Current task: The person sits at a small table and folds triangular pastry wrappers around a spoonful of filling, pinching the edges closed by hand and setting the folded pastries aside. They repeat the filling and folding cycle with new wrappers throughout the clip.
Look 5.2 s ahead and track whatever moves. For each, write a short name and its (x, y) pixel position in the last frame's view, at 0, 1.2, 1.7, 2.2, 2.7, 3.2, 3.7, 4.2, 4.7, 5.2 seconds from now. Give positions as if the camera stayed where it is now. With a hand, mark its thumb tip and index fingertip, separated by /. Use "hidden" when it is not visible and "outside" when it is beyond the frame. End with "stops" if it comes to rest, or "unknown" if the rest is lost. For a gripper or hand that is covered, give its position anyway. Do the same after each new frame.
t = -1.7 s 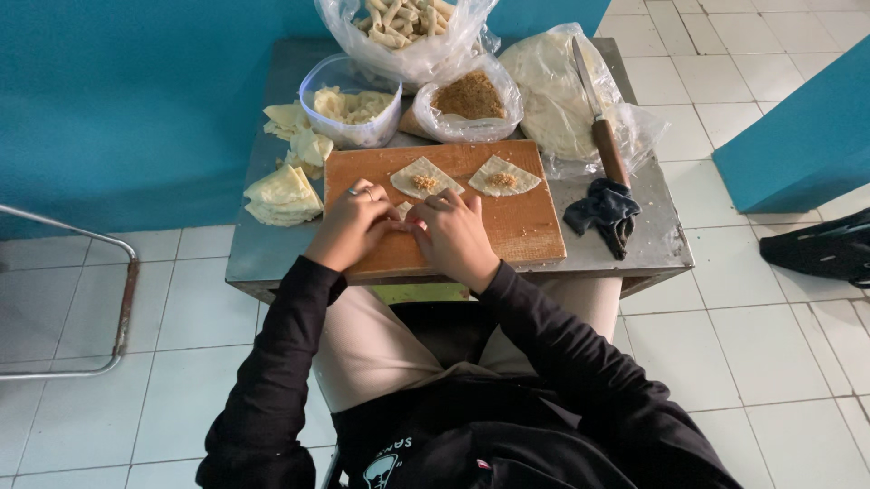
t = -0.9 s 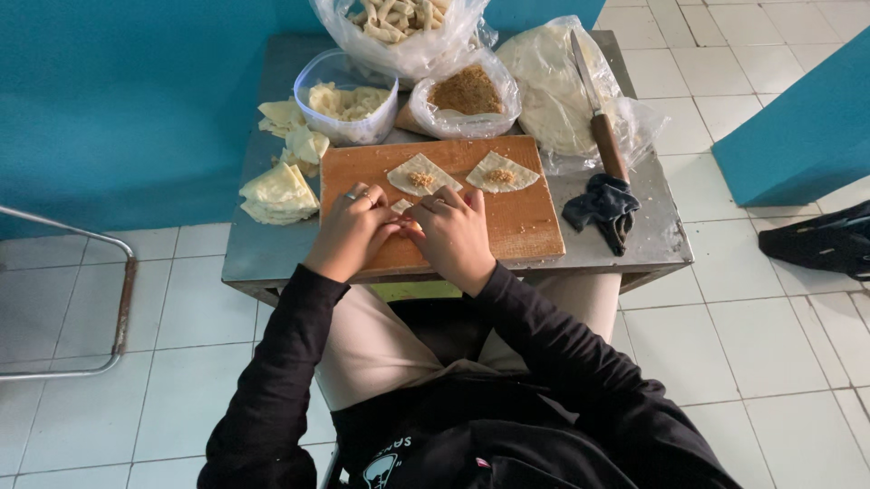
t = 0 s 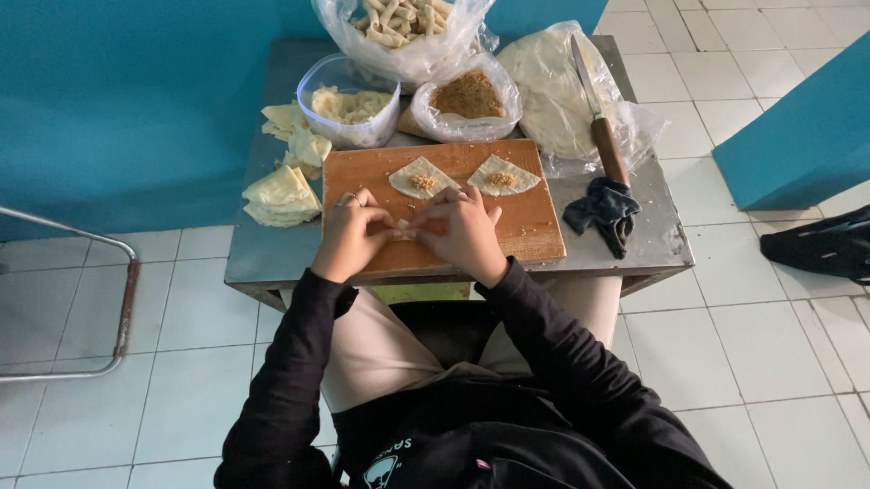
filled pastry wrapper: (423, 181) (423, 181) (423, 181) (423, 181) (423, 181) (423, 181) (423, 179) (421, 179) (423, 178) (436, 219)
left hand: (403, 236)/(392, 229) (393, 223)/(390, 219) (384, 229)/(388, 215) (404, 234)/(400, 210) (389, 206)/(378, 192) (400, 184)/(388, 184) (389, 171)/(387, 172) (388, 170)/(387, 160) (401, 177)/(391, 172) (408, 214)/(399, 209)
right hand: (414, 234)/(416, 227) (417, 238)/(405, 209) (420, 227)/(400, 200) (413, 219)/(412, 210) (438, 174)/(439, 164) (447, 178)/(446, 175) (451, 188)/(459, 184) (444, 180)/(452, 174) (449, 180)/(455, 159) (462, 214)/(465, 187)

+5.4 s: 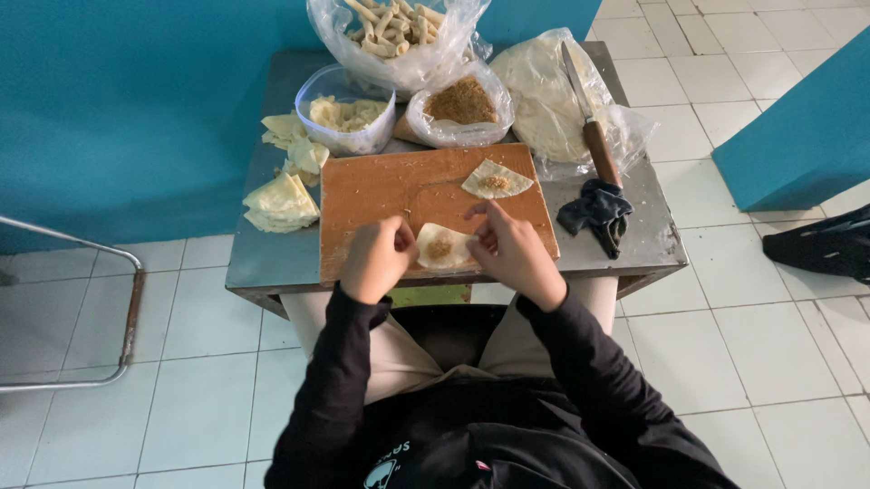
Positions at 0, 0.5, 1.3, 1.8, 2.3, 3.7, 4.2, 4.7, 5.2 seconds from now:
left hand: (414, 246)/(408, 244) (417, 246)/(413, 244) (426, 252)/(423, 235) (433, 273)/(438, 237) (437, 272)/(441, 247) (429, 257)/(433, 247) (436, 265)/(433, 256) (435, 256)/(430, 249) (431, 252)/(428, 243)
right hand: (470, 243)/(471, 216) (471, 247)/(485, 213) (460, 255)/(479, 212) (450, 251)/(462, 204) (456, 257)/(450, 207) (456, 252)/(445, 243) (446, 264)/(447, 250) (450, 263)/(445, 251) (451, 258)/(443, 242)

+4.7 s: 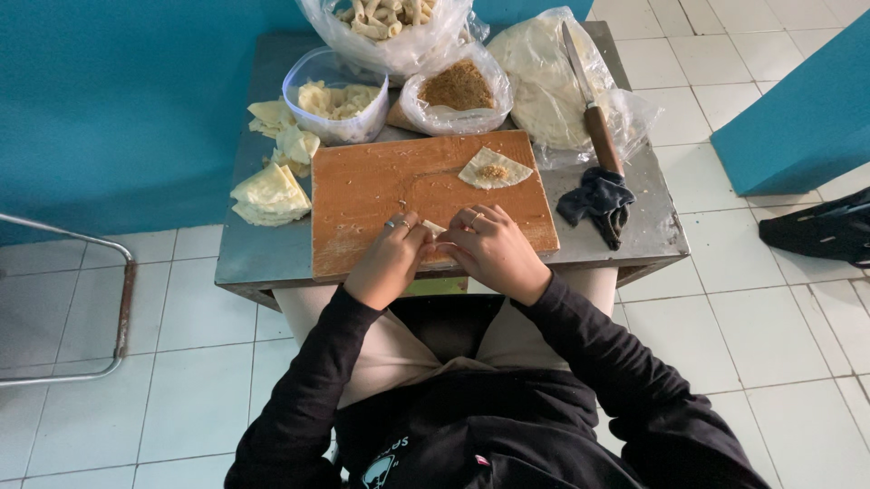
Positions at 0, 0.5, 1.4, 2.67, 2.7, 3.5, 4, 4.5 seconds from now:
filled pastry wrapper: (434, 232) (428, 233) (427, 230) hidden hidden (427, 213) (439, 220) (440, 244)
left hand: (432, 247)/(427, 240) (427, 243)/(425, 234) (432, 238)/(421, 235) (422, 229)/(416, 225) (421, 228)/(415, 224) (415, 224)/(413, 202) (411, 254)/(389, 197) (431, 269)/(389, 205)
right hand: (447, 254)/(442, 242) (448, 249)/(439, 233) (443, 247)/(439, 234) (450, 248)/(430, 217) (448, 246)/(430, 215) (440, 223)/(425, 207) (453, 228)/(451, 213) (457, 257)/(446, 233)

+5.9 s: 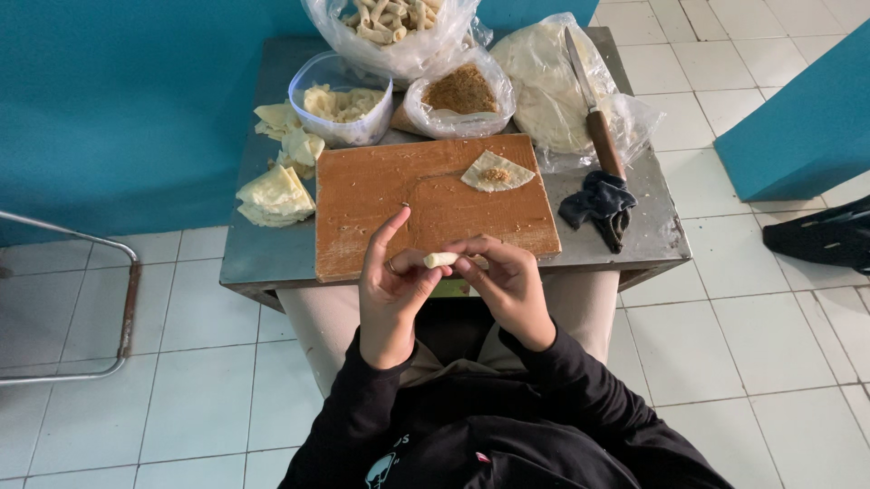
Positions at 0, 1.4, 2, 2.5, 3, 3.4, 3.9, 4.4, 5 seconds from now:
filled pastry wrapper: (496, 174) (493, 172) (493, 171) (493, 170) (491, 172) (488, 201) (487, 226) stops
left hand: (438, 272)/(404, 211) (454, 179)/(439, 162) (468, 163)/(465, 160) (467, 161)/(467, 146) (467, 165)/(463, 149) (467, 195)/(461, 173) (466, 234)/(457, 205) (475, 228)/(463, 198) (459, 232)/(461, 216)
right hand: (460, 263)/(449, 249) (525, 173)/(532, 168) (517, 165)/(523, 161) (518, 163)/(522, 154) (520, 164)/(522, 154) (517, 192)/(517, 178) (513, 229)/(519, 202) (511, 225)/(533, 186) (506, 229)/(536, 185)

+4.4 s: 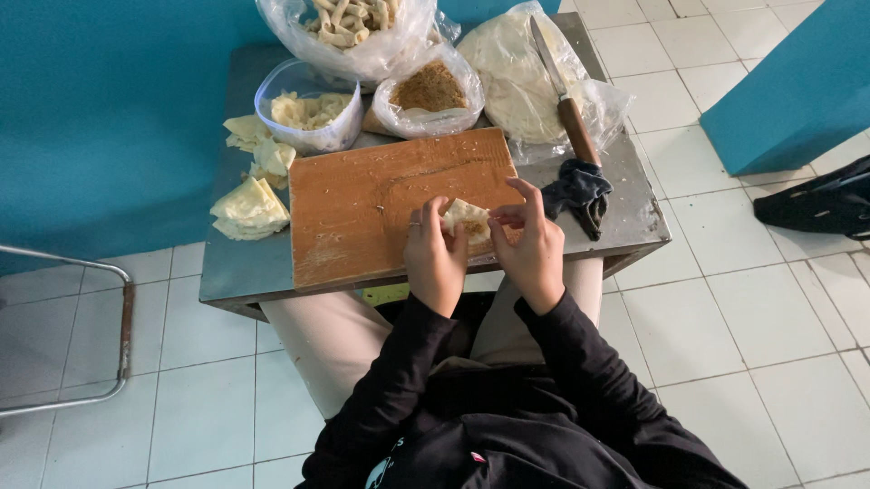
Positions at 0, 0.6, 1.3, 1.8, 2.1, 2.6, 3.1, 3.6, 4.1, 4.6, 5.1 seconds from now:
left hand: (458, 225)/(443, 197) (443, 230)/(443, 214) (468, 219)/(469, 200) (471, 235)/(467, 202) (462, 244)/(467, 210) (461, 230)/(458, 225) (460, 224)/(466, 204) (461, 222)/(457, 215) (469, 234)/(460, 224) (473, 230)/(464, 223) (464, 223)/(458, 217)
right hand: (493, 219)/(512, 178) (489, 224)/(515, 177) (488, 217)/(510, 170) (484, 215)/(482, 163) (490, 222)/(480, 167) (481, 250)/(479, 173) (479, 224)/(473, 201) (475, 220)/(468, 211) (486, 229)/(476, 216) (475, 234)/(471, 221) (476, 221)/(470, 214)

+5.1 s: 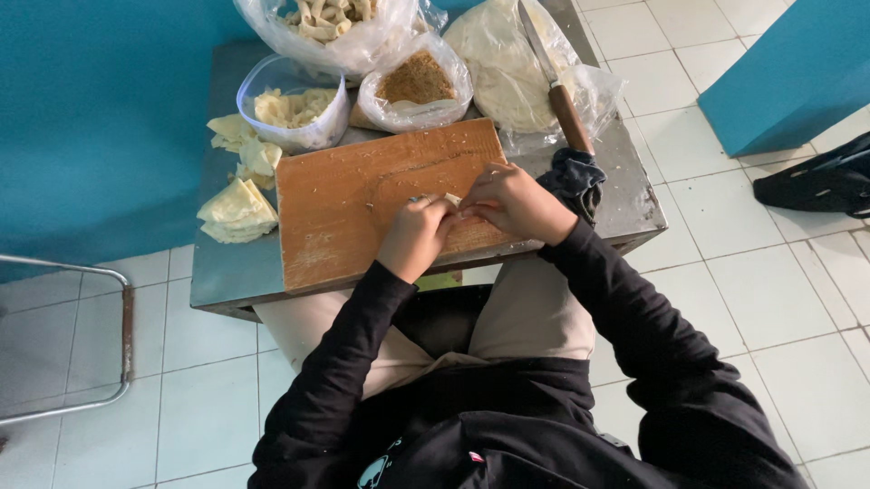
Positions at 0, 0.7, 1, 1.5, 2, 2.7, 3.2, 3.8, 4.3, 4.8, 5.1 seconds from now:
filled pastry wrapper: (454, 204) (455, 203) (455, 202) (453, 203) (454, 201) (453, 186) (448, 183) (423, 239) (406, 247) hidden hidden
left hand: (458, 217)/(452, 211) (448, 216)/(450, 212) (449, 219)/(455, 204) (454, 207)/(440, 204) (452, 208)/(443, 206) (432, 207)/(438, 195) (436, 203)/(432, 192) (432, 253)/(420, 233) (412, 254)/(397, 244) (262, 229)/(248, 208) (269, 208)/(248, 188)
right hand: (470, 215)/(464, 208) (474, 222)/(463, 208) (471, 217)/(462, 198) (470, 213)/(462, 197) (464, 211)/(460, 195) (469, 202)/(445, 183) (460, 189)/(450, 175) (443, 234)/(431, 233) (419, 254)/(411, 237) (365, 91)/(364, 1) (383, 194)/(363, 112)

